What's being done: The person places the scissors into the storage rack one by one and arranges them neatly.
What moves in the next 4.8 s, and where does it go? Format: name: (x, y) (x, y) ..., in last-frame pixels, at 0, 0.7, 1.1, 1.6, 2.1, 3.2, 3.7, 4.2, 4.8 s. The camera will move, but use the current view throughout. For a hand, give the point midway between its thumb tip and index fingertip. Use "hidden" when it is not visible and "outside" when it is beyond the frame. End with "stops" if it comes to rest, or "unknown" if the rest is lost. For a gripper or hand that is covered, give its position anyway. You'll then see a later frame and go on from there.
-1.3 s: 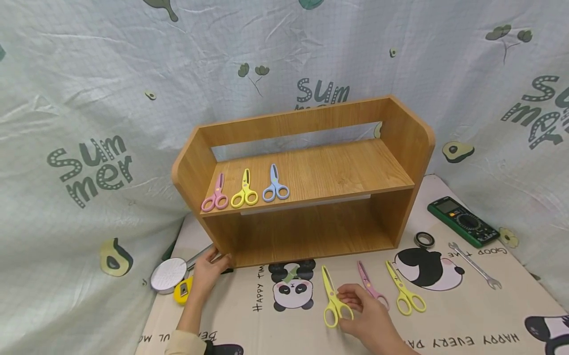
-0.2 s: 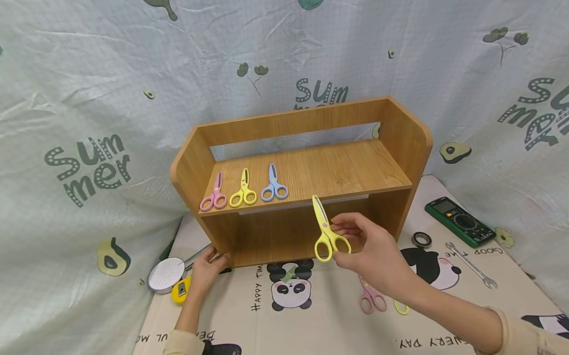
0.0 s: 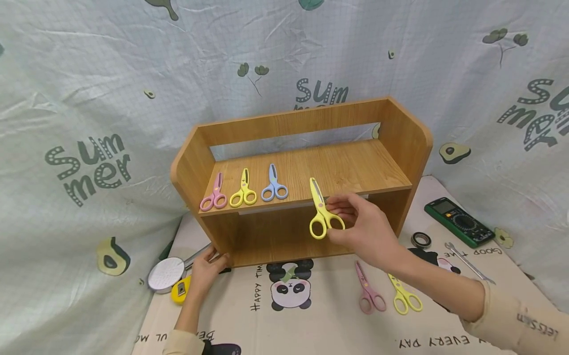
yellow scissors: (323, 212) (308, 181) stops
right hand: (325, 219) (308, 184) (306, 183) (305, 182) (305, 183) (313, 182) (336, 214) (363, 258) (369, 290)

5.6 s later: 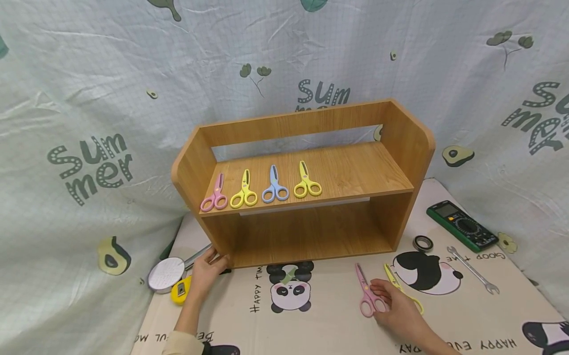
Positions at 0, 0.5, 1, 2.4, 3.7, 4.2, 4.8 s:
pink scissors: (367, 292) (368, 293) (368, 294) (370, 293) (367, 220) (348, 179) (339, 176)
right hand: (367, 300) (367, 299) (367, 301) (371, 299) (369, 224) (350, 181) (337, 176)

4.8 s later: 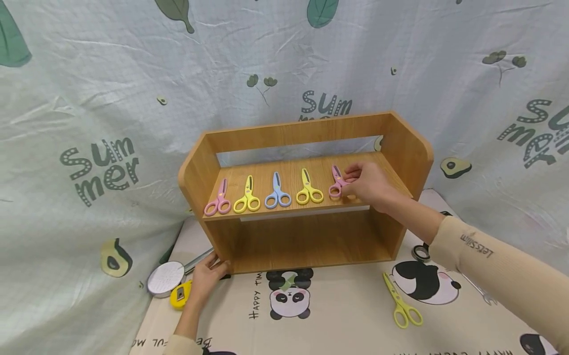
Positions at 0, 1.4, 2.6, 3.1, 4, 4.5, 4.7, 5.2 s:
right hand: (338, 183) (338, 186) (365, 215) (388, 263) (403, 305) (400, 308) stops

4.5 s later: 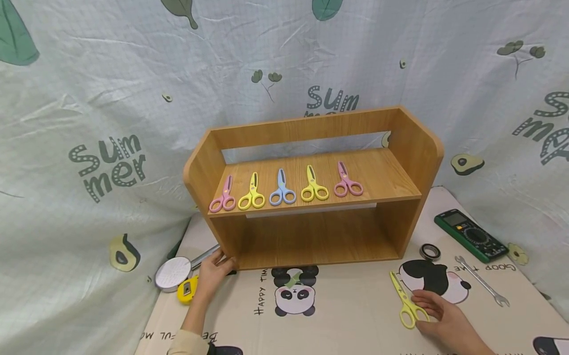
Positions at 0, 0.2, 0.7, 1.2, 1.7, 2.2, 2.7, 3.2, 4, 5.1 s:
yellow scissors: (407, 302) (407, 302) (407, 304) (406, 304) (406, 304) (408, 300) (411, 292) (418, 258) (391, 185) (377, 177)
right hand: (407, 308) (407, 309) (407, 312) (407, 311) (406, 312) (410, 306) (414, 297) (421, 263) (391, 189) (374, 178)

